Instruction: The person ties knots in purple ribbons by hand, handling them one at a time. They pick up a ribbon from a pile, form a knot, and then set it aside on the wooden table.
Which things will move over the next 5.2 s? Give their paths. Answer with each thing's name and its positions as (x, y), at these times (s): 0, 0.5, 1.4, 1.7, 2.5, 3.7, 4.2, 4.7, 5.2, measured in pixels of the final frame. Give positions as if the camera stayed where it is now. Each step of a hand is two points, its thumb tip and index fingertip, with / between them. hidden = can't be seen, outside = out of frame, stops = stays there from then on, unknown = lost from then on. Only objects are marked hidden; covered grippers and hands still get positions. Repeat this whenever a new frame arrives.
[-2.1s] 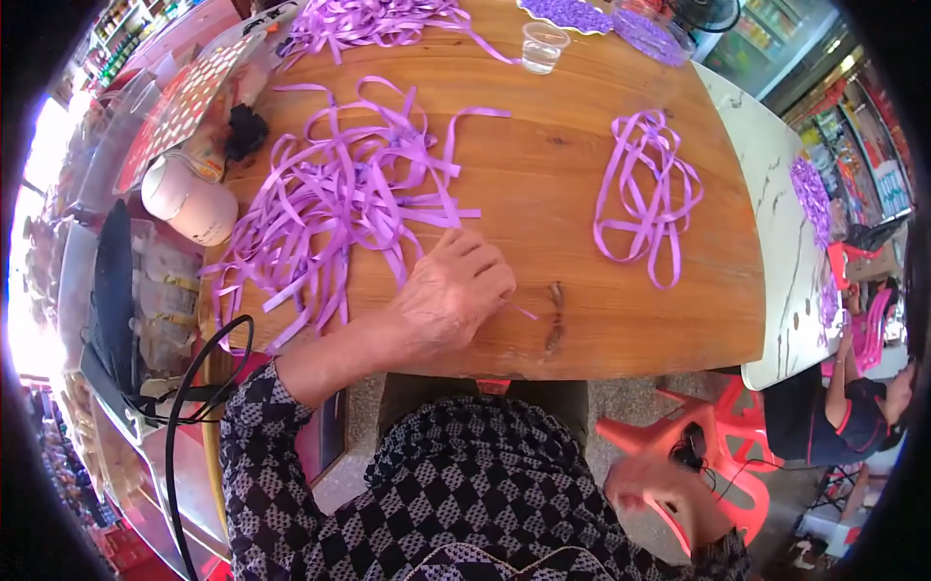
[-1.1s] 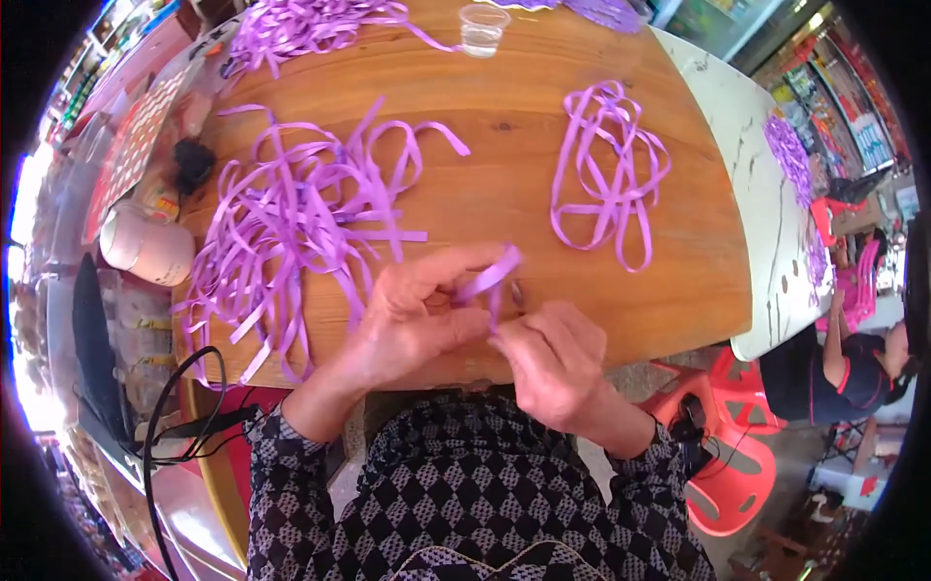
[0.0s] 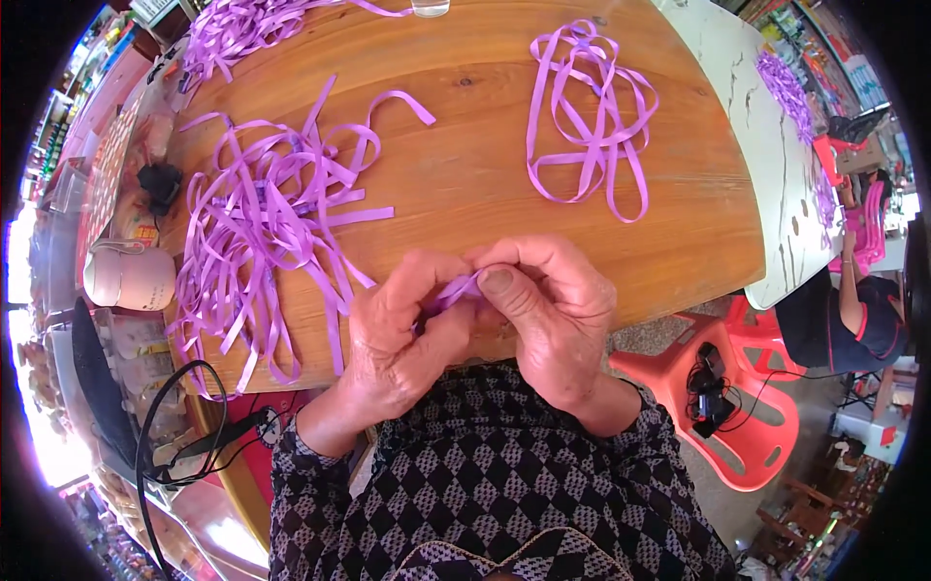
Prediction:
purple ribbon with clasp: (457, 290) (470, 296) (466, 306) (479, 294) (373, 302) (480, 284) (491, 292) (493, 292) (501, 300)
left hand: (463, 307)/(467, 279) (472, 302)/(470, 263) (451, 301)/(457, 300) (458, 290)/(473, 290) (248, 222)/(269, 208) (467, 279)/(466, 275) (474, 295)/(476, 295) (469, 289)/(475, 292) (485, 297)/(486, 288)
right hand: (484, 280)/(482, 262) (490, 265)/(481, 257) (497, 316)/(502, 290) (499, 298)/(499, 286) (492, 330)/(494, 323) (492, 287)/(505, 273) (502, 285)/(512, 274) (503, 302)/(509, 269) (486, 324)/(492, 255)

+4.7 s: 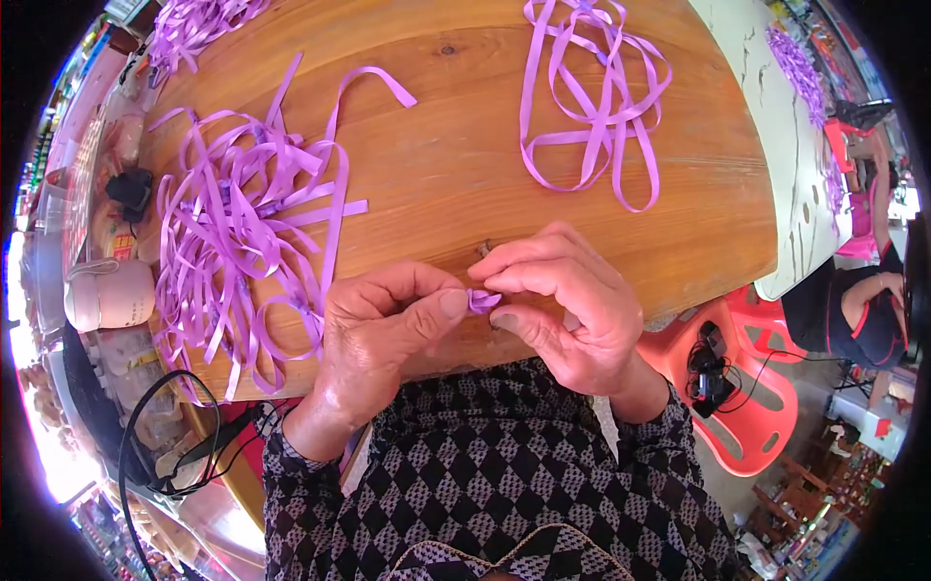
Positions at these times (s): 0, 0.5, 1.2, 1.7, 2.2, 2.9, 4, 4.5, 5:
purple ribbon with clasp: (482, 301) (492, 308) (486, 319) (477, 325) (433, 324) (420, 324) (463, 338) (322, 332) (363, 388)
left hand: (454, 299)/(462, 298) (473, 306)/(474, 293) (461, 317)/(464, 304) (452, 324)/(449, 317) (470, 329)/(466, 322) (472, 332)/(468, 325) (459, 331)/(444, 336) (463, 368)/(448, 368) (299, 311)/(254, 223)
right hand: (493, 312)/(500, 277) (475, 338)/(479, 262) (491, 325)/(494, 300) (487, 326)/(491, 311) (477, 332)/(480, 312) (478, 340)/(485, 323) (470, 347)/(483, 330) (490, 370)/(492, 375) (387, 414)/(358, 292)

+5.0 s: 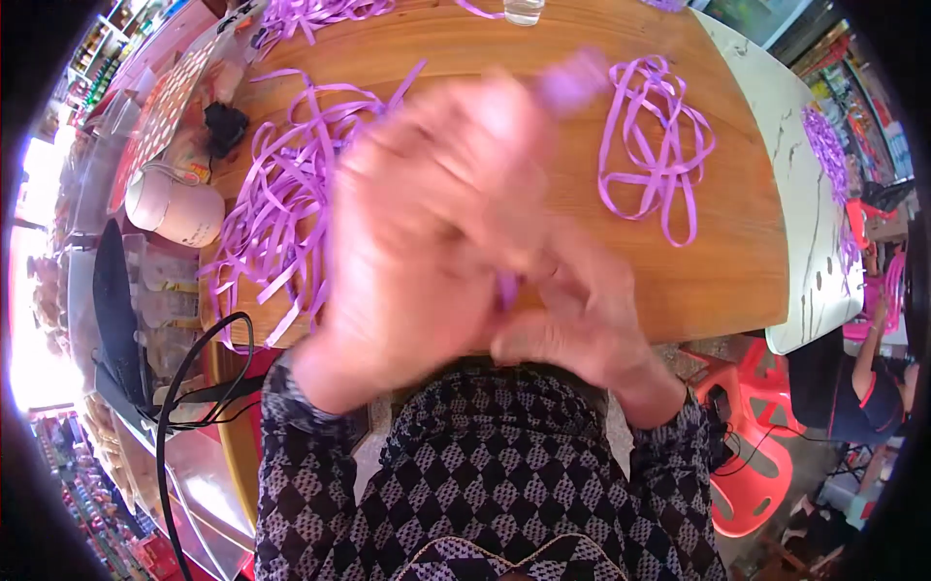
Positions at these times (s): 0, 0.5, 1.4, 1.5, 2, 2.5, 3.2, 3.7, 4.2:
purple ribbon with clasp: (508, 288) (472, 163) (520, 249) (517, 282) (523, 290) (521, 300) (529, 296) (530, 287) (543, 285)
left hand: (521, 194)/(521, 132) (210, 92)/(226, 86) (540, 267)/(550, 246) (537, 308)/(546, 274) (530, 330)/(531, 311) (527, 307)/(525, 291) (525, 290)/(524, 303) (524, 273)/(522, 282) (530, 276)/(539, 276)
right hand: (496, 335)/(492, 236) (651, 221)/(646, 226) (548, 315)/(555, 298) (555, 318)/(565, 298) (539, 299)/(554, 288) (535, 283)/(543, 276) (545, 306)/(557, 259) (546, 317)/(555, 284) (559, 294)/(562, 286)

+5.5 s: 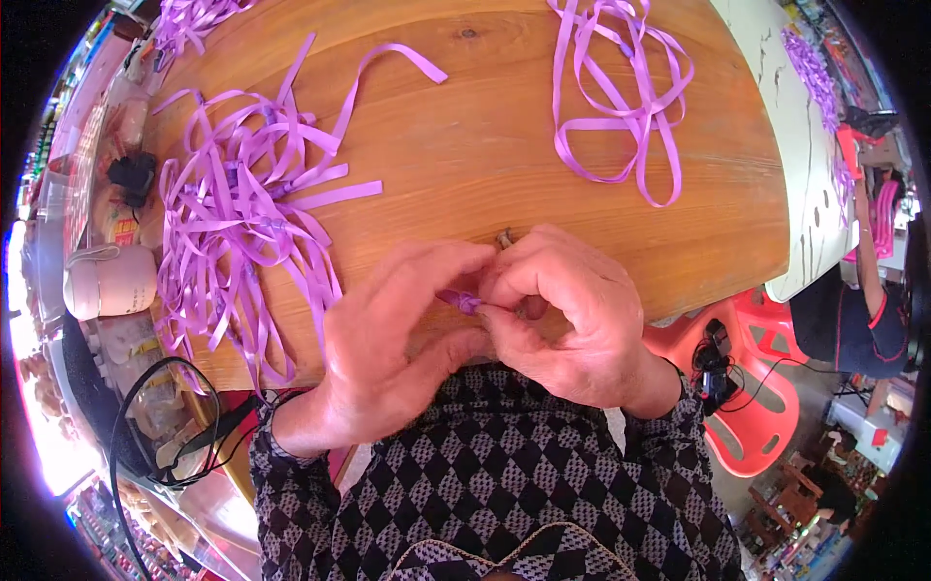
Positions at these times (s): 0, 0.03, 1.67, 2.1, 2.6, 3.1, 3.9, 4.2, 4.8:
purple ribbon with clasp: (463, 301) (462, 304) (496, 305) (494, 318) (480, 324) (448, 314) (488, 320) (490, 325) (430, 320)
left hand: (447, 294)/(464, 253) (465, 314)/(475, 269) (466, 308)/(475, 294) (471, 319)/(474, 309) (453, 320)/(453, 310) (466, 319)/(462, 308) (476, 320)/(465, 322) stops
right hand: (495, 305)/(505, 298) (494, 306)/(504, 299) (490, 317)/(501, 291) (484, 336)/(491, 296) (510, 323)/(516, 311) (489, 336)/(504, 311) (508, 314)/(505, 300) (515, 308)/(514, 307) (509, 331)/(510, 325)

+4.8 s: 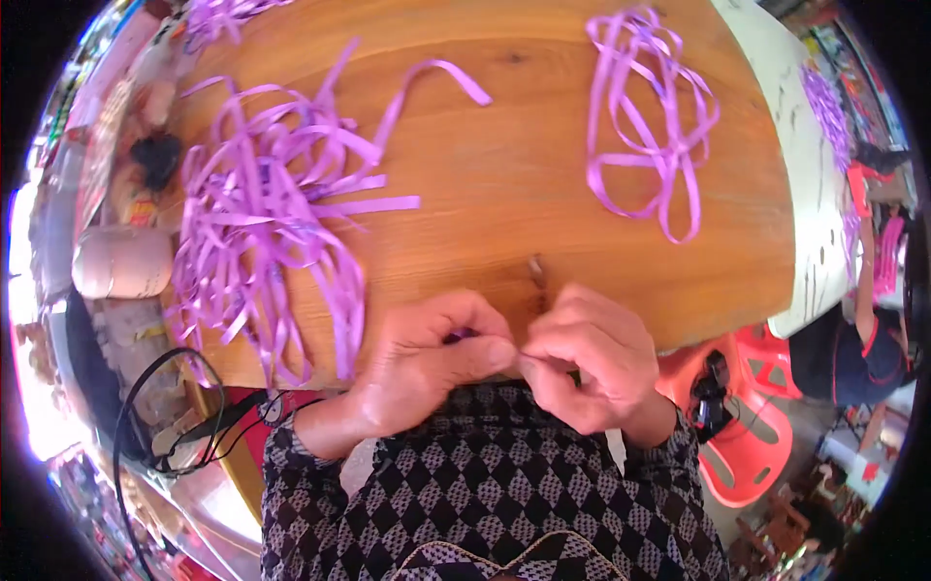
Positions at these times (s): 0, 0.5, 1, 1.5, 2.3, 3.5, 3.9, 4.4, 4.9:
purple ribbon with clasp: (460, 337) (549, 322) (518, 256) (508, 323) (568, 251) (533, 427) (521, 423) stops
left hand: (503, 339)/(495, 345) (448, 331)/(438, 318) (375, 273)/(366, 257) (505, 304)/(512, 271) (219, 234)/(238, 248) (326, 253)/(335, 196) (519, 337)/(521, 310) (510, 339)/(512, 319) (511, 339)/(512, 322)
right hand: (533, 352)/(537, 347) (673, 328)/(674, 329) (761, 270)/(762, 264) (519, 340)/(523, 304) (795, 300)/(796, 283) (702, 296)/(710, 254) (575, 321)/(566, 306) (550, 330)/(544, 312) (555, 341)/(560, 333)

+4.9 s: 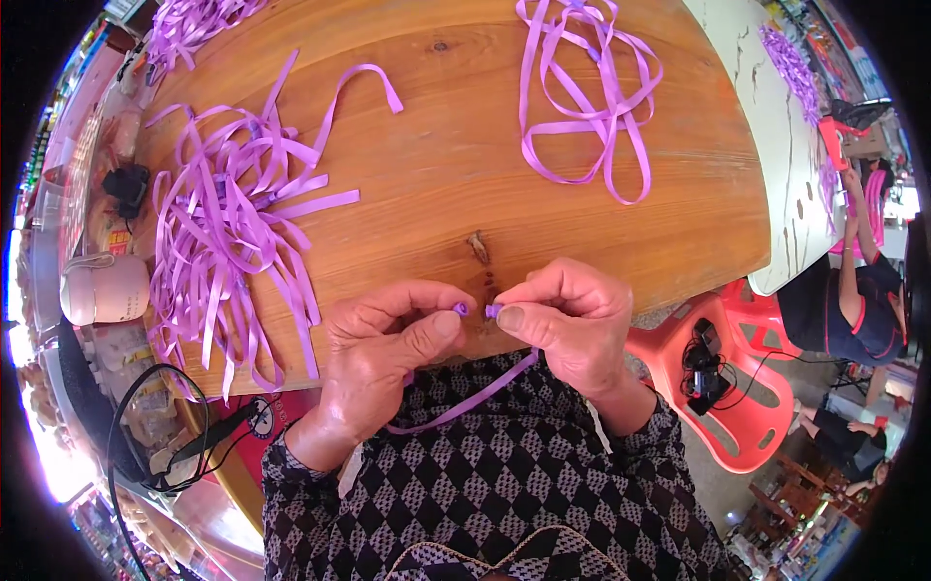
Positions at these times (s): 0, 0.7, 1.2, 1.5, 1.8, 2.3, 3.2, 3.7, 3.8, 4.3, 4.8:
purple ribbon with clasp: (473, 401) (455, 399) (462, 391) (461, 397) (460, 396) (461, 395) (461, 389) (468, 382) (471, 382) (462, 394) (456, 396)
left hand: (457, 316)/(461, 300) (476, 352)/(462, 361) (460, 341)/(472, 326) (456, 337)/(472, 315) (462, 334)/(474, 302) (464, 339)/(473, 307) (463, 334)/(464, 307) (457, 346)/(471, 309) (459, 344)/(471, 306) (469, 331)/(472, 301) (467, 327)/(473, 290)
right hand: (504, 314)/(509, 305) (469, 358)/(478, 327) (503, 343)/(505, 318) (500, 344)/(502, 317) (487, 345)/(489, 314) (485, 341)/(489, 319) (482, 332)/(487, 317) (483, 331)/(491, 317) (482, 329)/(490, 315) (483, 328)/(490, 311) (477, 324)/(486, 308)

